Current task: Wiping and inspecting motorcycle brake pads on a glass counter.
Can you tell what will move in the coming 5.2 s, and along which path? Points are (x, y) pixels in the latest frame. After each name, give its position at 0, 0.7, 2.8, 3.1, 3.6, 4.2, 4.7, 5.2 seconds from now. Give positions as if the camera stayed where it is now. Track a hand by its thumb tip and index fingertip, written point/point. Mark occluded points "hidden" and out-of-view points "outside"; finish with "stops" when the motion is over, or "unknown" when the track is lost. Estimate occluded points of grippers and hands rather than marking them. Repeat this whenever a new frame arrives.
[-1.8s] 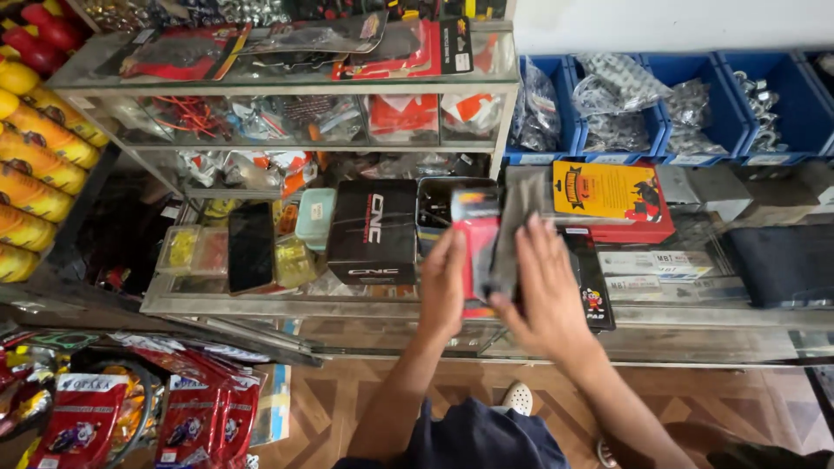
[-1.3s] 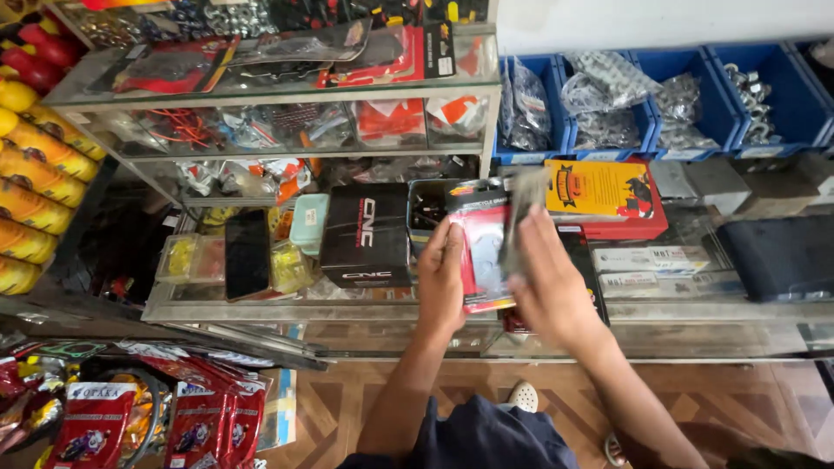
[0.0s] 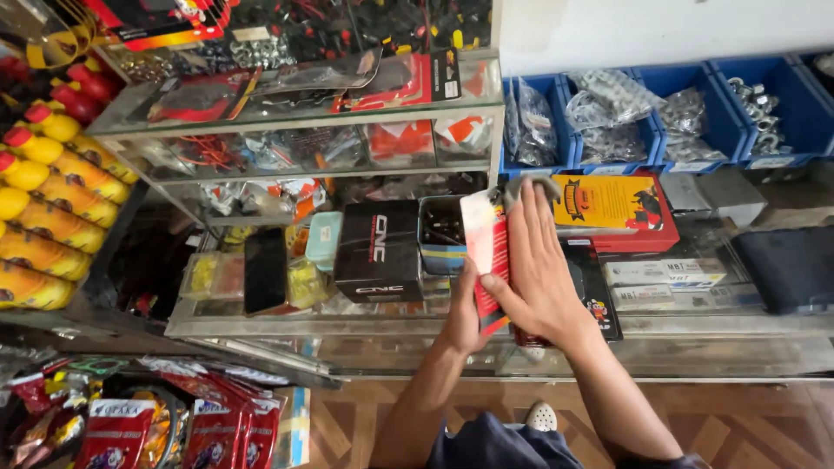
red brake pad package: (487, 264) (440, 247) outside outside hidden hidden hidden hidden
grey wiping cloth: (532, 190) (455, 293) (510, 8) (578, 46) (652, 88) (614, 256) (608, 278) (624, 291)
black brake pad package: (589, 287) (589, 287) (589, 287) (589, 287) (589, 287) (589, 287) (581, 272) (572, 278)
left hand: (469, 262)/(497, 244) (404, 252)/(460, 226) outside outside (475, 11)/(470, 1) (537, 111)/(512, 114) (551, 299)/(538, 277) (538, 301)/(531, 280)
right hand: (482, 303)/(492, 232) (444, 361)/(436, 322) outside outside (616, 70)/(622, 79) (575, 263)/(609, 246) (580, 284)/(613, 283) (590, 291)/(616, 272)

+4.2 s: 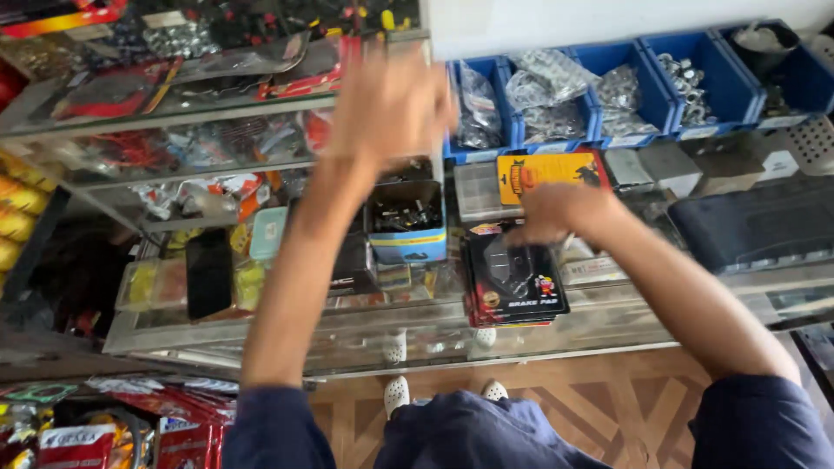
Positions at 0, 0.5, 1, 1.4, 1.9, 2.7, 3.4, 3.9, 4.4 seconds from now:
grey wiping cloth: (547, 240) (543, 262) (558, 274) (557, 273) (562, 255) (549, 244) (443, 250) (436, 234) (461, 224)
black brake pad package: (513, 271) (507, 263) (505, 267) (498, 270) (511, 262) (503, 245) (437, 261) (431, 258) (448, 266)
left hand: (455, 96)/(430, 101) (488, 287)/(476, 265) (478, 290)/(471, 269) (473, 274)/(472, 252) (498, 267)/(466, 264) (488, 259)/(483, 233) (419, 283)/(423, 255) (407, 270)/(431, 250) (427, 271)/(439, 250)
right hand: (510, 250)/(543, 231) (517, 270)/(549, 266) (526, 276)/(550, 255) (539, 274)/(546, 255) (521, 311)/(532, 247) (521, 288)/(509, 256) (419, 313)/(446, 255) (411, 300)/(423, 239) (444, 281)/(461, 223)

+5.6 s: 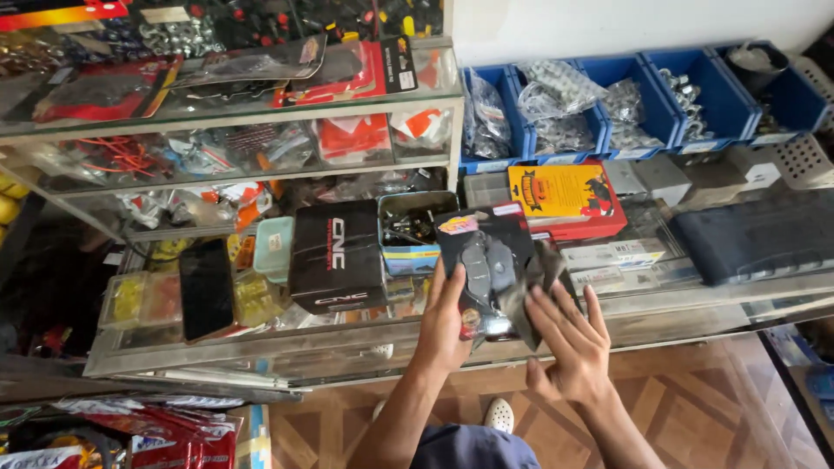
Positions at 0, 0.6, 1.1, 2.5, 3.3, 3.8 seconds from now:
grey wiping cloth: (536, 287) (493, 245) hidden (490, 275) (480, 289) (539, 272)
black brake pad package: (487, 270) (490, 286) (514, 273) (471, 258) (476, 259) (503, 249)
left hand: (458, 269)/(464, 241) (463, 273)/(472, 249) (488, 262)/(489, 228) (401, 285)/(478, 265) (402, 274)/(468, 268) (495, 288)/(482, 220)
right hand: (524, 356)/(528, 299) (475, 328)/(479, 269) (573, 311)/(536, 265) (471, 355)/(496, 272) (461, 364)/(476, 291) (523, 303)/(526, 289)

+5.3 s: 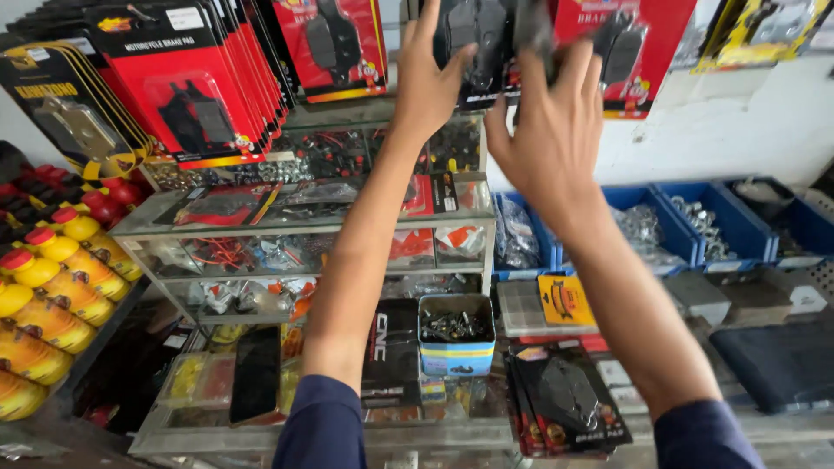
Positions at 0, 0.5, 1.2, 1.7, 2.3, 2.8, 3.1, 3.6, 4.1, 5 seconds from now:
grey wiping cloth: (533, 31) (553, 265) (577, 373) (586, 374) (556, 338) (533, 344) (529, 340) (523, 339) (502, 328) (475, 378)
black brake pad package: (568, 395) (568, 395) (544, 380) (552, 380) (524, 364) (500, 361) (495, 364) (513, 391) (516, 400) (510, 349)
left hand: (472, 51)/outside (468, 91)/(427, 36) (529, 408)/(515, 394) (536, 404)/(520, 391) (502, 372)/(508, 354) (479, 365)/(489, 350) (473, 369)/(482, 352) (489, 383)/(502, 366) (495, 388)/(508, 377) (437, 354)/(480, 338)
right hand: (504, 98)/(523, 58) (544, 261)/(540, 248) (570, 386)/(592, 378) (580, 383)/(595, 374) (565, 362)/(566, 334) (517, 423)/(531, 359) (507, 428)/(520, 361) (529, 414)/(523, 347) (517, 410)/(506, 342) outside/(473, 399)

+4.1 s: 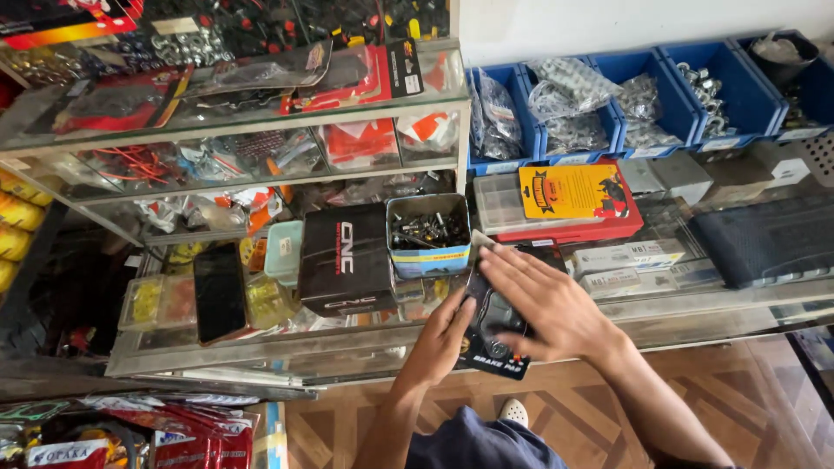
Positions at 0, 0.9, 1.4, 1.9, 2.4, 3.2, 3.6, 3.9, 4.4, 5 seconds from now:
grey wiping cloth: (481, 245) (451, 301) (515, 318) (529, 257) (482, 238) (521, 331) (551, 277) (510, 288) (497, 264) (507, 256)
black brake pad package: (495, 319) (489, 267) (471, 267) (488, 279) (495, 306) (476, 286) (491, 299) (490, 300) (476, 301) (477, 301)
left hand: (472, 306)/(486, 291) (407, 275)/(456, 251) (449, 283)/(456, 255) (470, 295)/(480, 282) (481, 309)/(494, 288) (454, 292)/(468, 280) (475, 304)/(490, 305) (435, 293)/(464, 285) (446, 281)/(458, 275) (441, 297)/(471, 286)
right hand: (496, 334)/(485, 262) (450, 402)/(449, 323) (499, 361)/(528, 290) (498, 341)/(526, 265) (480, 319)/(483, 248) (514, 370)/(531, 299) (476, 346)/(476, 269) (470, 375)/(454, 310) (486, 329)/(489, 276) (479, 331)/(493, 265)

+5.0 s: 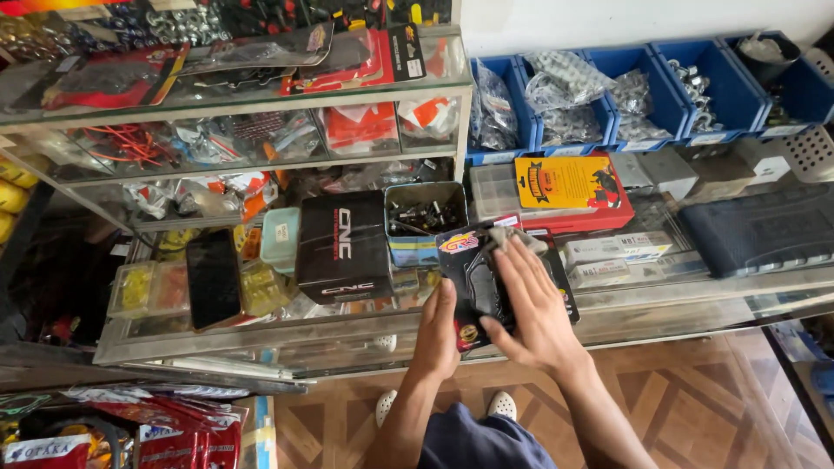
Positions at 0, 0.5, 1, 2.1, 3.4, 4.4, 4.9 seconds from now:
grey wiping cloth: (512, 242) (487, 276) (527, 295) (491, 290) (504, 241) (525, 250) (533, 244)
black brake pad package: (482, 287) (466, 267) (482, 275) (472, 264) (513, 278) (496, 293) (489, 282)
left hand: (445, 284)/(473, 274) (421, 278)/(453, 265) (436, 278)/(470, 259) (426, 274)/(458, 264) (458, 290)/(484, 270) (489, 302)/(501, 293) (468, 281)/(478, 275)
right hand: (484, 317)/(498, 251) (465, 371)/(459, 312) (514, 371)/(524, 320) (488, 373)/(467, 334) (469, 320)/(473, 257) (503, 315)/(518, 246) (496, 327)/(510, 257)

